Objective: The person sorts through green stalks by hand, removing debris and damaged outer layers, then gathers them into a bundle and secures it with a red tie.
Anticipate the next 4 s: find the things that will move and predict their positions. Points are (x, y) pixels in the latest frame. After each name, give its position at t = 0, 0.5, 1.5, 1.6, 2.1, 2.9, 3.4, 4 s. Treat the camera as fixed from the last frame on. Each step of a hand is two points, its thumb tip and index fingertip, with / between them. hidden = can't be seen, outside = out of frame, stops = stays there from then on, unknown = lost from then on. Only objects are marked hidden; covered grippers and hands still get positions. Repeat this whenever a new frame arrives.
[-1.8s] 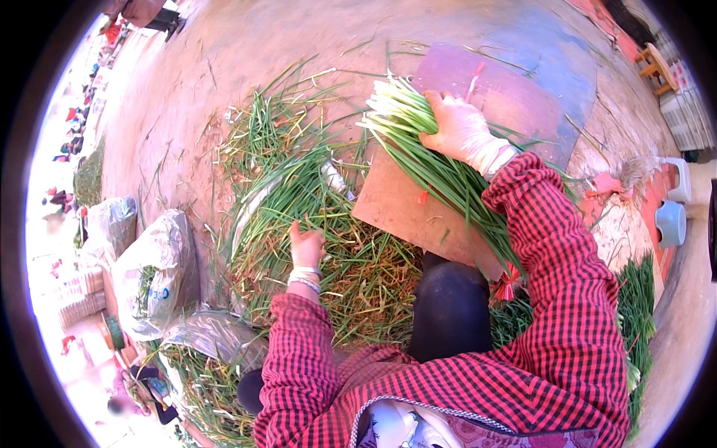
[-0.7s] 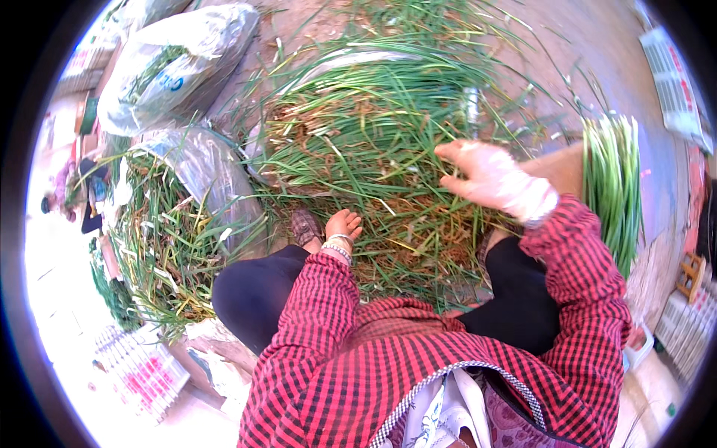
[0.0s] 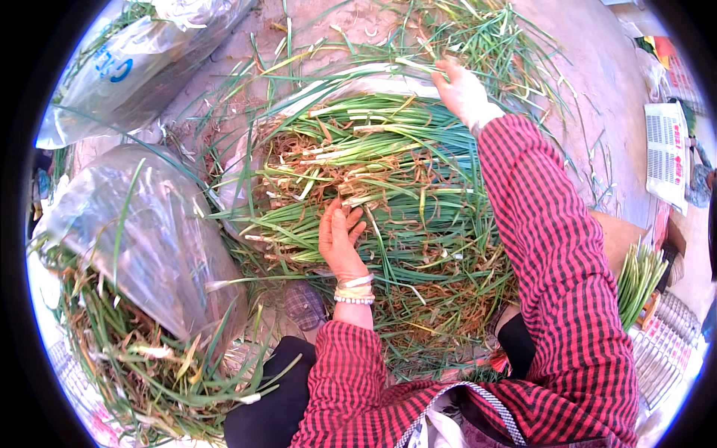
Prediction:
bunch of green stalks with withered sheaths: hidden (445, 117) (416, 109) (436, 105) (461, 113) (423, 151) (405, 158) (404, 146)
left hand: (335, 212)/(336, 201) (335, 215)/(336, 204) (335, 212)/(339, 203) (337, 212)/(341, 203) (340, 211)/(346, 203) (357, 195)/(347, 175) (293, 177)/(311, 146) (304, 164)/(319, 139)
right hand: (431, 74)/(438, 65) (403, 108)/(384, 92) (354, 125)/(352, 111) (388, 66)/(391, 65) (425, 57)/(436, 52) (369, 174)/(363, 130) (391, 178)/(375, 146) (381, 158)/(385, 110)

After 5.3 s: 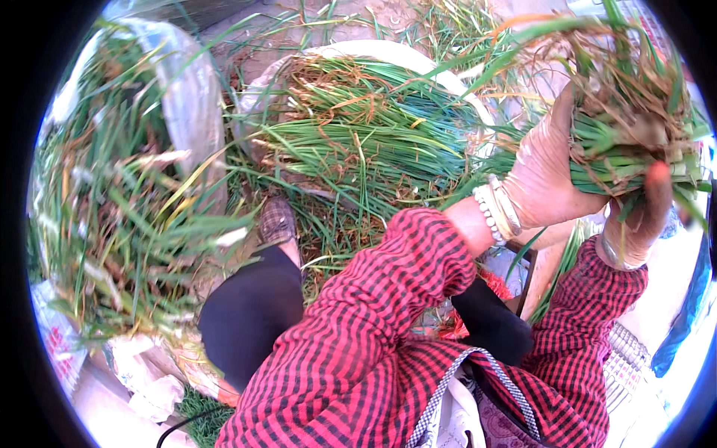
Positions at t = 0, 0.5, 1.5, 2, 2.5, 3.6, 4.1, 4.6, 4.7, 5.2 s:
bunch of green stalks with withered sheaths: (622, 146) (495, 323) (480, 295) (494, 289) (441, 313) (404, 397) (418, 395) (363, 410) (349, 413) (384, 406)
left hand: (616, 197)/(577, 79) (486, 275)/(496, 287) (523, 337)/(527, 338) (502, 337)/(503, 340) (455, 298)/(461, 298) (356, 440)/(365, 418) (370, 441)/(382, 415) outside/(349, 429) outside/(343, 423) (373, 435)/(372, 417)
right hand: (628, 173)/(640, 133) (485, 357)/(503, 303) (479, 320)/(489, 314) (533, 327)/(541, 309) (434, 368)/(452, 350) (490, 311)/(480, 300) (545, 327)/(527, 330) (577, 324)/(568, 311) (502, 344)/(511, 315) (490, 406)/(488, 381)

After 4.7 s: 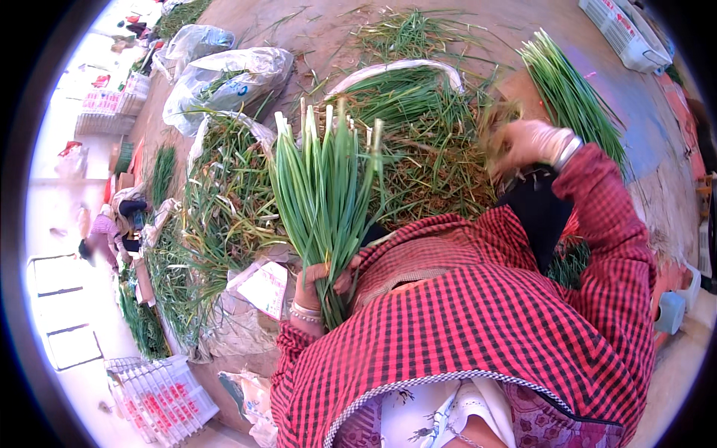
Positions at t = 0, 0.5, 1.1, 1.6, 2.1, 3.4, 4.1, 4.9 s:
bunch of green stalks with withered sheaths: (323, 207) (344, 197) (329, 203) (334, 196) (331, 198) (317, 215) (342, 213) (337, 206)
left hand: (328, 265)/(353, 262) (366, 258)/(364, 239) (334, 264)/(351, 253) (343, 261)/(351, 244) (335, 277)/(351, 262) (315, 284)/(336, 271) (326, 283)/(348, 276) (325, 262)/(351, 256)
right hand: (502, 168)/(502, 146) (364, 135)/(374, 133) (494, 63)/(496, 64) (401, 132)/(404, 147) (441, 114)/(448, 94) (440, 148)/(443, 153) (452, 65)/(445, 62) (459, 88)/(456, 89)

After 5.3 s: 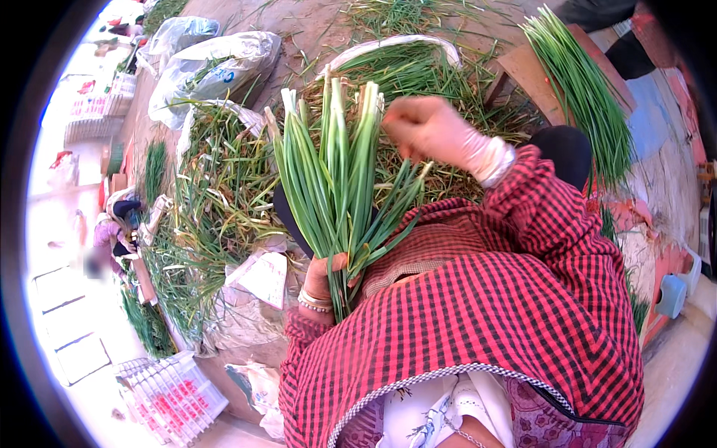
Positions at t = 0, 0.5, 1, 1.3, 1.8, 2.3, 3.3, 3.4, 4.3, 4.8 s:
bunch of green stalks with withered sheaths: (333, 190) (350, 191) (344, 192) (346, 194) (334, 196) (392, 135) (356, 162) (347, 165) (360, 175) (345, 171)
left hand: (339, 259)/(357, 247) (372, 247)/(369, 222) (355, 262)/(354, 232) (359, 264)/(357, 237) (348, 262)/(343, 235) (397, 212)/(347, 164) (361, 239)/(384, 228) (347, 238)/(371, 225) (371, 249)/(377, 222) (358, 242)/(363, 209)
right hand: (387, 124)/(388, 132) (359, 174)/(364, 155) (464, 86)/(468, 81) (434, 110)/(438, 96) (483, 119)/(484, 94) (387, 175)/(370, 140) (423, 93)/(420, 99) (429, 102)/(432, 105) (394, 114)/(389, 120) (517, 33)/(505, 36)

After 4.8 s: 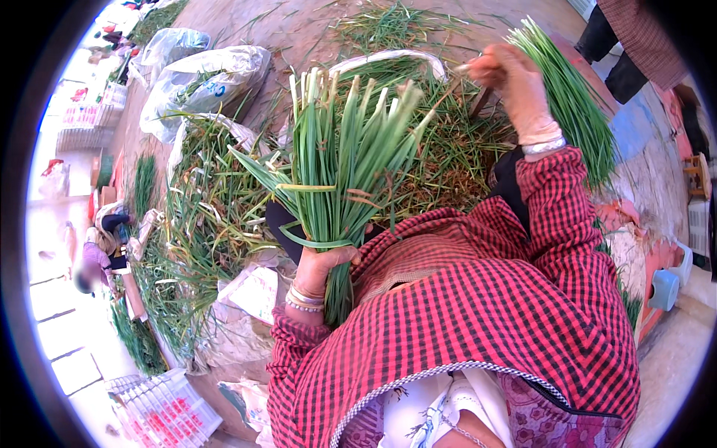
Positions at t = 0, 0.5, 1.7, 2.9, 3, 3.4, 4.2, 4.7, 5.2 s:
bunch of green stalks with withered sheaths: (336, 185) (347, 161) (332, 186) (360, 192) (361, 195) (346, 181) (361, 200) (359, 204) (326, 183)
left hand: (351, 254)/(354, 221) (352, 252)/(356, 212) (351, 240)/(354, 218) (370, 250)/(359, 216) (368, 253)/(358, 218) (364, 237)/(359, 207) (343, 240)/(338, 204) (333, 255)/(328, 219) (305, 238)/(295, 203)
right hand: (500, 47)/(489, 50) (399, 147)/(393, 142) (395, 142)/(392, 136) (422, 109)/(428, 103) (426, 101)/(433, 95) (388, 173)/(394, 150) (350, 160)/(317, 134) (401, 145)/(406, 137) (437, 131)/(436, 132)

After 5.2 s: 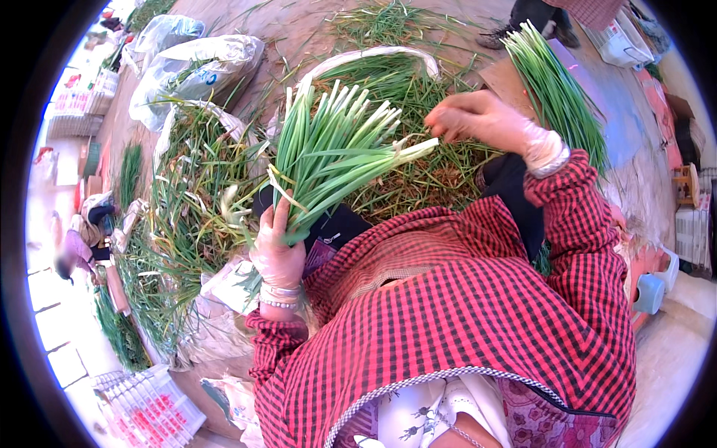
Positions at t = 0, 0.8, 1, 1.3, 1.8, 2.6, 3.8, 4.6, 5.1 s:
bunch of green stalks with withered sheaths: (319, 174) (340, 194) (345, 190) (359, 186) (364, 188) (360, 179) (341, 148) (358, 155) (345, 166)
left hand: (295, 229)/(287, 193) (321, 248)/(315, 216) (340, 252)/(339, 226) (348, 254)/(361, 228) (364, 256)/(366, 235) (370, 237)/(366, 209) (355, 229)/(358, 204) (367, 231)/(368, 211) (350, 244)/(350, 219)
right hand: (439, 125)/(436, 127) (478, 134)/(478, 121) (441, 118)/(435, 92) (413, 103)/(411, 95) (382, 114)/(388, 106) (369, 143)/(375, 131) (404, 86)/(400, 69) (402, 90)/(412, 85) (501, 60)/(507, 62)

